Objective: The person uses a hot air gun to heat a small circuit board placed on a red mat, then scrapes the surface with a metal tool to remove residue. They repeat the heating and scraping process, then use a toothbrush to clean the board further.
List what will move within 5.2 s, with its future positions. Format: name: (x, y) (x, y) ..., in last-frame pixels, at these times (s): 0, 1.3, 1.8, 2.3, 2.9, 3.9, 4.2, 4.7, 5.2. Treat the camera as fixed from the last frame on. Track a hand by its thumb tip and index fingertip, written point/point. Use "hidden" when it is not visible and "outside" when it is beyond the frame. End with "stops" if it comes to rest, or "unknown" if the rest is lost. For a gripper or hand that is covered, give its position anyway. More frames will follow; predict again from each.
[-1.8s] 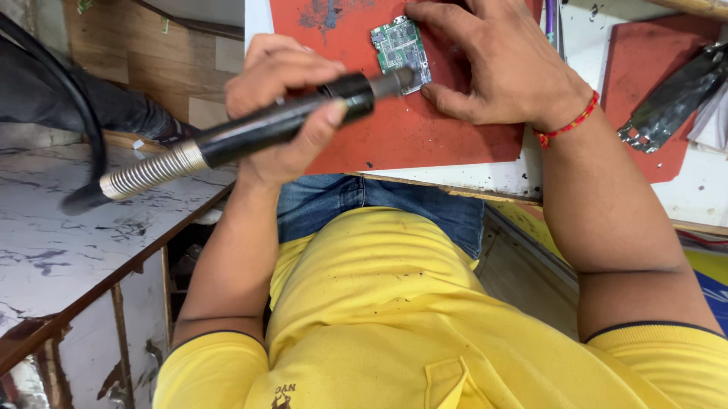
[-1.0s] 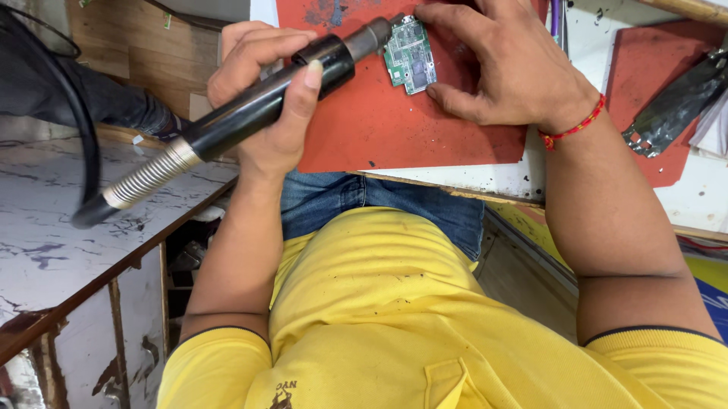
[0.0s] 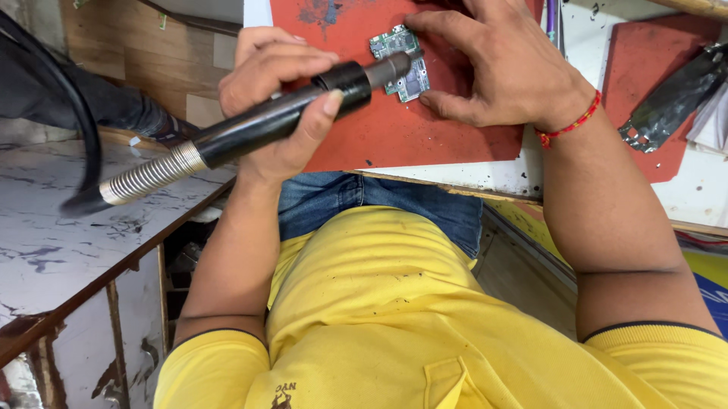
small green circuit board: (402, 61) (401, 53) (398, 48) (398, 48) (397, 49) (394, 58) (405, 49) (416, 49) (420, 50)
left hand: (337, 101)/(324, 71) (325, 92)/(312, 68) (338, 115)/(328, 83) (336, 100)/(322, 73) (337, 97)/(324, 78) (334, 93)/(318, 63) (330, 100)/(317, 70) (323, 81)/(304, 56) (319, 89)/(309, 62)
right hand: (430, 106)/(419, 23) (429, 67)/(425, 24) (440, 61)/(432, 15) (439, 59)/(434, 16) (442, 60)/(434, 19) (436, 68)/(424, 25) (440, 58)/(428, 13) (442, 76)/(436, 23) (448, 77)/(437, 25)

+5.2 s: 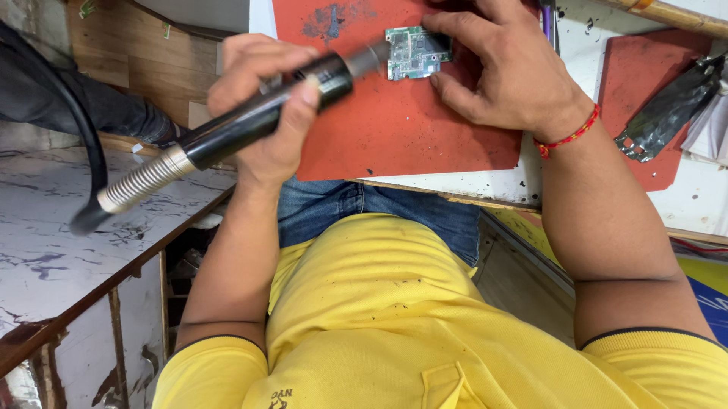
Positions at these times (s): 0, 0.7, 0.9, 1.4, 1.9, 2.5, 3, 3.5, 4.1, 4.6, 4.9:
black hot air gun: (242, 125) (246, 120) (259, 124) (250, 123) (254, 133) (243, 122) (244, 149) (243, 153) (247, 144) (264, 156) (249, 145)
small green circuit board: (417, 51) (408, 57) (403, 61) (404, 52) (414, 44) (417, 46) (412, 53) (403, 51) (399, 66) (394, 71) (394, 76)
left hand: (316, 90)/(306, 62) (332, 88)/(314, 60) (344, 96)/(327, 65) (331, 90)/(314, 62) (329, 96)/(315, 69) (322, 92)/(309, 65) (320, 112)/(305, 81) (329, 129)/(318, 94) (332, 117)/(316, 84) (346, 139)/(331, 100) (327, 102)/(302, 71)
right hand: (446, 79)/(435, 27) (456, 62)/(438, 24) (449, 64)/(435, 30) (443, 65)/(436, 25) (454, 55)/(436, 20) (458, 56)/(436, 18) (450, 62)/(437, 25) (446, 62)/(439, 22) (441, 73)/(431, 34) (441, 81)/(426, 45) (440, 84)/(427, 47)

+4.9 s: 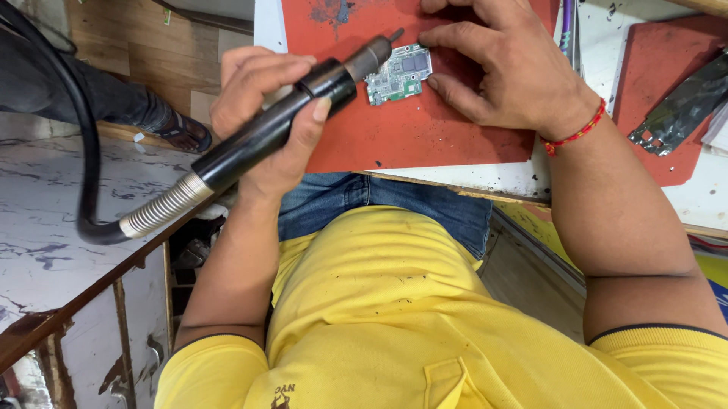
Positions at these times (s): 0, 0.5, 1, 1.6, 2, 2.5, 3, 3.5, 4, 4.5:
small green circuit board: (397, 73) (401, 64) (412, 45) (418, 45) (408, 53) (403, 62) (401, 73) (397, 69) (400, 57) (397, 61)
left hand: (329, 100)/(303, 68) (330, 108)/(310, 78) (329, 115)/(311, 84) (315, 92)/(295, 65) (331, 116)/(313, 81) (337, 109)/(313, 72) (341, 111)/(322, 76) (338, 110)/(318, 77) (329, 104)/(309, 70) (335, 110)/(313, 74)
right hand: (444, 81)/(430, 43) (443, 76)/(437, 36) (437, 76)/(436, 22) (448, 72)/(440, 23) (446, 78)/(439, 26) (450, 66)/(441, 29) (443, 81)/(437, 43) (441, 74)/(434, 35) (447, 66)/(440, 29) (446, 71)/(440, 34)

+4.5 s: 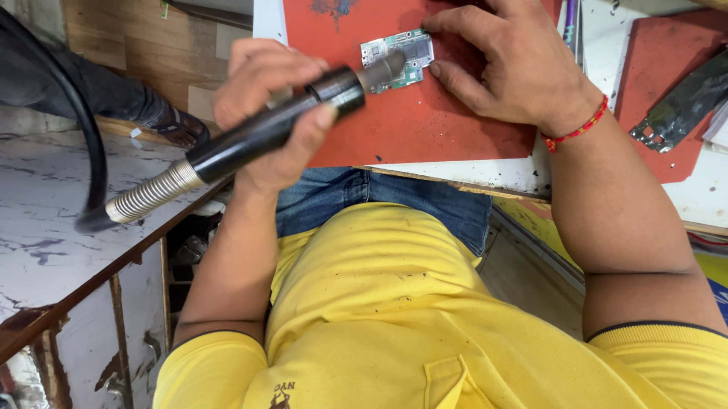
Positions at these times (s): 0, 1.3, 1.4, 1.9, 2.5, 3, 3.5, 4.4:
black hot air gun: (248, 140) (236, 118) (240, 124) (240, 121) (250, 127) (234, 112) (249, 116) (256, 131)
small green circuit board: (398, 59) (409, 47) (405, 53) (403, 57) (401, 53) stops
left hand: (336, 108)/(314, 71) (320, 91)/(308, 60) (322, 92)/(309, 61) (325, 79)/(306, 53) (335, 96)/(314, 64) (313, 77)/(294, 50) (331, 90)/(314, 63) (342, 115)/(327, 79)

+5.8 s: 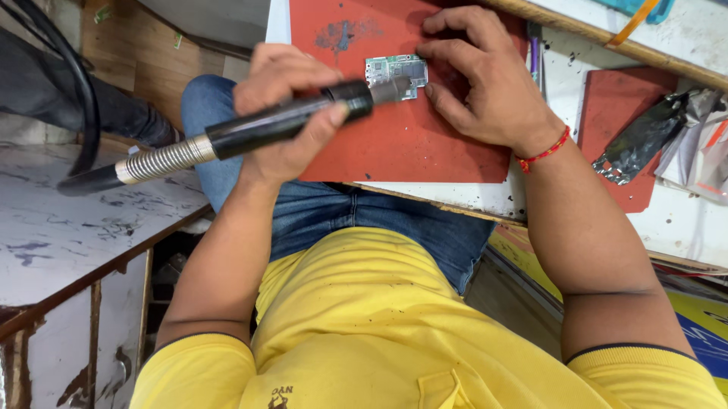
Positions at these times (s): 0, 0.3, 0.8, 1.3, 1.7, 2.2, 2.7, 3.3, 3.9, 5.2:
black hot air gun: (263, 128) (252, 115) (249, 114) (257, 123) (251, 112) (249, 117) (250, 123) (245, 118) (261, 131) (260, 135)
small green circuit board: (397, 76) (396, 77) (398, 78) (397, 76) (401, 75) (404, 73) (405, 73) (418, 69) (417, 68) (412, 63)
left hand: (344, 112)/(329, 80) (336, 91)/(318, 66) (324, 86)/(311, 65) (341, 101)/(326, 76) (326, 77)/(311, 58) (328, 91)/(312, 69) (332, 103)/(319, 79) (317, 78)/(305, 62) (341, 116)/(331, 89) (332, 110)/(320, 87)
right hand: (434, 86)/(427, 54) (437, 89)/(430, 53) (432, 90)/(430, 55) (435, 88)/(430, 55) (436, 86)/(434, 54) (439, 84)/(440, 54) (441, 84)/(442, 54) (428, 97)/(434, 50) (438, 99)/(436, 51) (450, 78)/(438, 38)

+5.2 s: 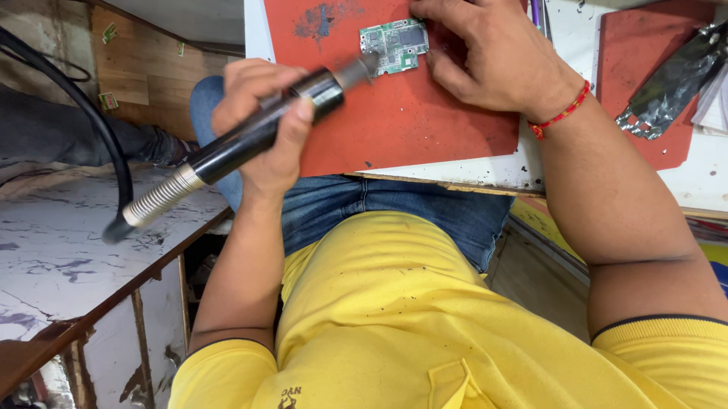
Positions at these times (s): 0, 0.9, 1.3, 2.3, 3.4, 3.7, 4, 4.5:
black hot air gun: (242, 143) (250, 140) (257, 143) (238, 138) (259, 144) (247, 141) (259, 149) (254, 147)
small green circuit board: (394, 45) (383, 65) (384, 63) (385, 56) (380, 70) (384, 71) (381, 65) (380, 59)
left hand: (312, 108)/(297, 85) (322, 99)/(300, 73) (323, 103)/(300, 76) (313, 103)/(293, 78) (327, 106)/(307, 82) (314, 104)/(299, 82) (334, 123)/(318, 98) (328, 115)/(309, 89)
right hand: (436, 56)/(418, 15) (424, 64)/(416, 30) (422, 65)/(414, 26) (429, 59)/(422, 28) (419, 72)/(413, 39) (427, 73)/(413, 39) (423, 72)/(413, 39) (420, 71)/(412, 35)

